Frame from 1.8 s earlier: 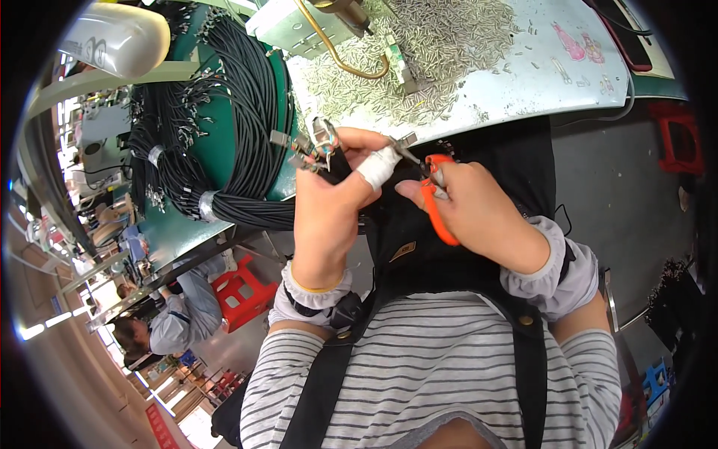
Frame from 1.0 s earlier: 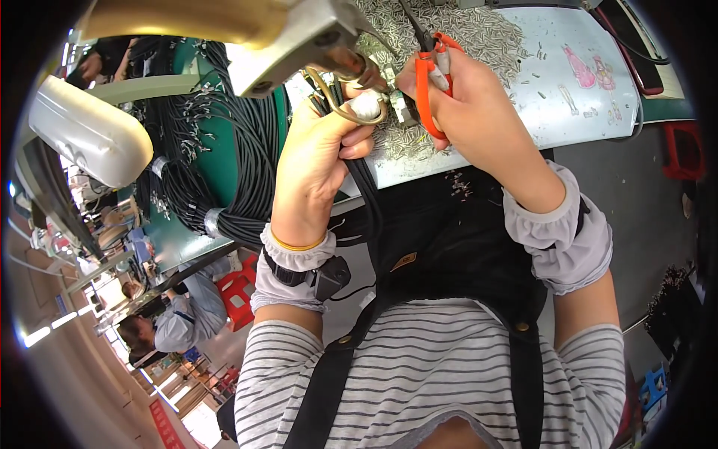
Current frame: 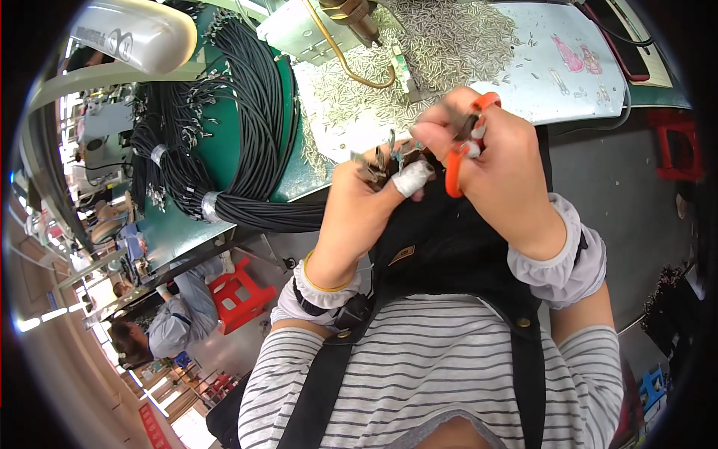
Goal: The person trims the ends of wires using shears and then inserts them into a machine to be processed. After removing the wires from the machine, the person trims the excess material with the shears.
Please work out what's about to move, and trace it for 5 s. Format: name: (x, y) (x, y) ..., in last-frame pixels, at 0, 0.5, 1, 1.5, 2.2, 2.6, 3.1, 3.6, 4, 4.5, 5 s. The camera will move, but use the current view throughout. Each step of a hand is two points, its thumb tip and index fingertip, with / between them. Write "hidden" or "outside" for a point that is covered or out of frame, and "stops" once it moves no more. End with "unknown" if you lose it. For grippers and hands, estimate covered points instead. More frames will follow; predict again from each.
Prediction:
orange-handled shears: (467, 132) (456, 153) (452, 147) (458, 211) (472, 224) (444, 184) (445, 53) (431, 44) (460, 67) (475, 140) (452, 202)
bunch of black cables with connectors: (387, 174) (365, 176) (359, 178) (358, 181) (356, 192) (354, 189) (356, 116) (351, 115) (359, 138) (361, 173) (356, 177)
left hand: (419, 166)/(422, 153) (401, 167)/(396, 162) (399, 165)/(390, 152) (402, 181)/(397, 166) (400, 186)/(397, 166) (405, 172)/(399, 154) (378, 76)/(378, 73) (372, 76)/(371, 74) (384, 103)/(388, 98) (405, 164)/(407, 154) (399, 172)/(396, 157)
right hand: (424, 131)/(441, 128) (419, 154)/(434, 168) (413, 166)/(423, 173) (438, 170)/(430, 160) (434, 186)/(443, 162) (428, 197)/(452, 192) (421, 64)/(428, 78) (409, 62)/(413, 71) (422, 83)/(428, 90) (428, 154)/(436, 155) (430, 171)/(417, 151)

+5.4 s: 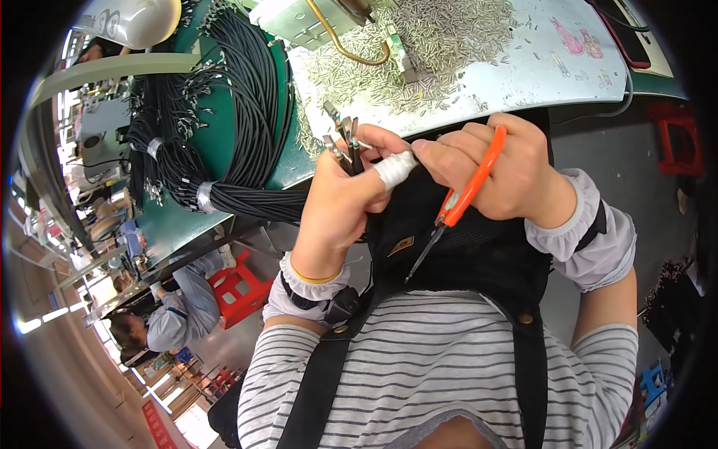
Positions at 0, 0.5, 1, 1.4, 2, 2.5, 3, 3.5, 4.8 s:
orange-handled shears: (458, 204) (479, 197) (444, 164) (472, 67) (425, 28) (452, 53) (480, 107) (442, 36) (475, 62)
bunch of black cables with connectors: (355, 164) (361, 163) (352, 170) (354, 104) (343, 97) (349, 116) (340, 149) (351, 101) (351, 136)
left hand: (402, 164)/(398, 147) (402, 156)/(398, 141) (400, 148)/(393, 131) (374, 61)/(374, 58) (369, 58)/(363, 59) (374, 84)/(379, 73) (390, 137)/(385, 117) (375, 58)/(376, 52) (375, 99)/(385, 82)
right hand: (446, 157)/(426, 142) (435, 153)/(438, 137) (427, 175)/(454, 168) (436, 70)/(445, 93) (407, 44)/(408, 52) (420, 66)/(421, 70) (433, 115)/(427, 134) (416, 40)/(418, 50) (428, 76)/(432, 87)

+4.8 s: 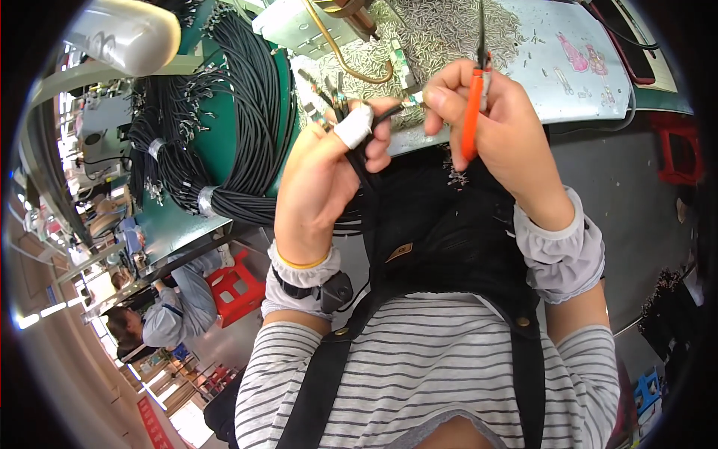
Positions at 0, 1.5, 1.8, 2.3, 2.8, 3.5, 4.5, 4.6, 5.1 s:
orange-handled shears: (478, 81) (468, 213) (478, 201) (466, 228) (475, 218) (442, 176) (426, 39) (425, 38) (445, 58)
bunch of black cables with connectors: (352, 152) (365, 178) (367, 178) (370, 187) (369, 202) (356, 190) (345, 113) (345, 112) (350, 124)
left hand: (377, 115)/(388, 98) (403, 179)/(403, 162) (401, 183)/(399, 153) (407, 191)/(407, 170) (408, 183)/(398, 162) (399, 171)/(389, 154) (370, 69)/(365, 71) (370, 70)/(365, 70) (373, 86)/(376, 77)
right hand: (431, 95)/(433, 105) (442, 170)/(428, 157) (440, 172)/(434, 163) (447, 177)/(438, 167) (440, 171)/(438, 159) (417, 191)/(449, 185) (404, 53)/(402, 61) (404, 55)/(401, 61) (411, 64)/(419, 76)

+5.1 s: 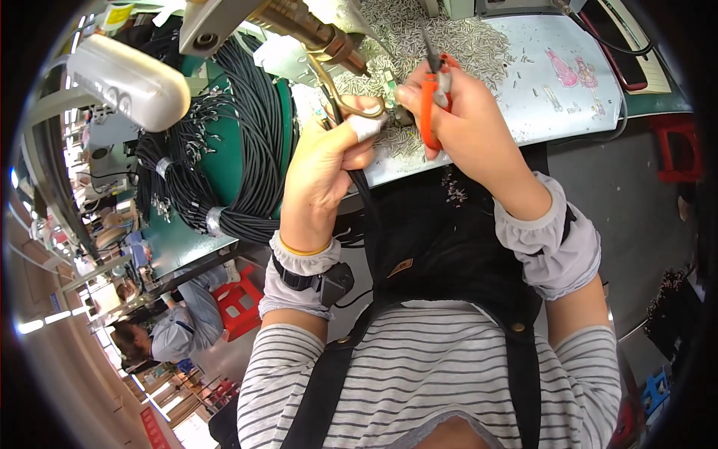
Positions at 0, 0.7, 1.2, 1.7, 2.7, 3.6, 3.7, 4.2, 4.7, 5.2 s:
orange-handled shears: (435, 84) (476, 224) (485, 192) (451, 220) (486, 220) (431, 72) (427, 68) (424, 73) (477, 119) (502, 151)
bunch of black cables with connectors: (348, 152) (393, 193) (381, 200) (366, 196) (364, 202) (348, 138) (345, 138) (343, 143) (356, 172) (356, 178)
left hand: (368, 115)/(372, 105) (417, 195)/(424, 164) (416, 192)/(412, 167) (401, 197)/(400, 182) (399, 202)/(395, 182) (372, 97)/(372, 93) (369, 99)/(368, 95) (367, 102)/(362, 97) (378, 145)/(386, 131) (390, 168)/(396, 148)
right hand: (403, 93)/(411, 102) (417, 202)/(410, 182) (443, 164)/(443, 168) (424, 186)/(424, 176) (426, 198)/(435, 185) (416, 83)/(421, 94) (405, 82)/(409, 92) (401, 82)/(407, 92) (430, 120)/(425, 128) (455, 133)/(454, 132)

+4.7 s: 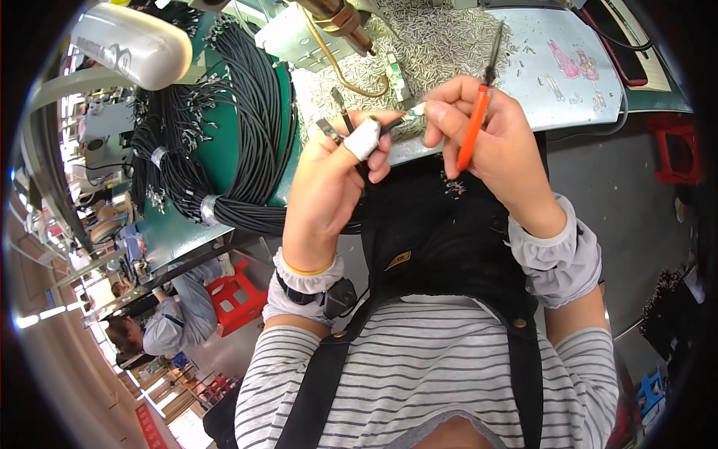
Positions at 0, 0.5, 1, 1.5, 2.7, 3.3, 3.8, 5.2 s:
orange-handled shears: (481, 103) (507, 135) (469, 153) (448, 212) (457, 190) (463, 176) (462, 197) (458, 74)
bunch of black cables with connectors: (357, 155) (356, 163) (367, 184) (359, 194) (371, 190) (387, 193) (385, 199) (350, 131)
left hand: (381, 128)/(389, 115) (391, 152)/(398, 133) (406, 167)/(398, 154) (399, 179)/(393, 152) (398, 182)/(386, 157) (405, 179)/(401, 167) (410, 180)/(403, 161) (371, 85)/(374, 78)
right hand: (434, 103)/(429, 112) (460, 117)/(459, 116) (430, 162)/(433, 178) (439, 177)/(417, 165) (424, 168)/(424, 158) (428, 162)/(423, 159) (432, 169)/(433, 162) (426, 82)/(433, 97)

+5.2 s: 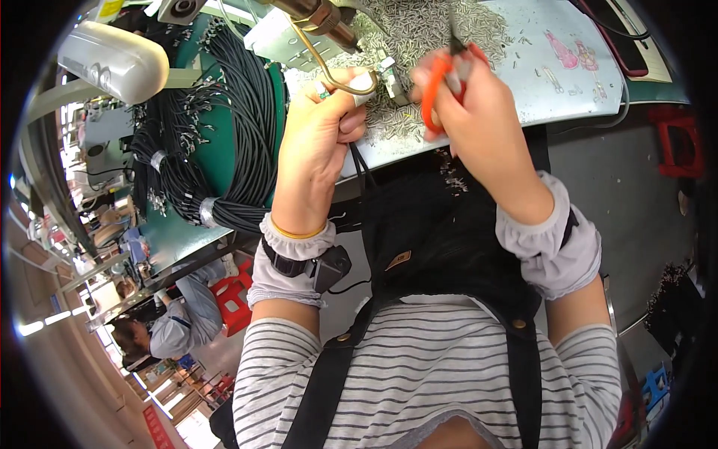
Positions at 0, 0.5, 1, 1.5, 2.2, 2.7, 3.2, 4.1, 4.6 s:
orange-handled shears: (451, 67) (416, 47) (430, 58) (445, 146) (451, 144) (441, 205) (458, 139) (466, 171) (442, 187)
bunch of black cables with connectors: (343, 129) (337, 123) (341, 142) (388, 177) (369, 187) (358, 187) (365, 186) (374, 183) (365, 184)
left hand: (363, 82)/(366, 75) (359, 80)/(359, 82) (363, 94)/(366, 84) (412, 165)/(414, 141) (396, 170)/(393, 154) (392, 177)/(368, 134) (388, 183)/(364, 144) (398, 172)/(388, 153) (393, 177)/(388, 154)
right hand: (418, 77)/(427, 92) (395, 63)/(397, 71) (400, 69)/(404, 74) (416, 152)/(415, 145) (418, 173)/(411, 184) (434, 171)/(408, 160) (410, 159)/(409, 163) (424, 161)/(422, 158) (417, 203)/(448, 194)

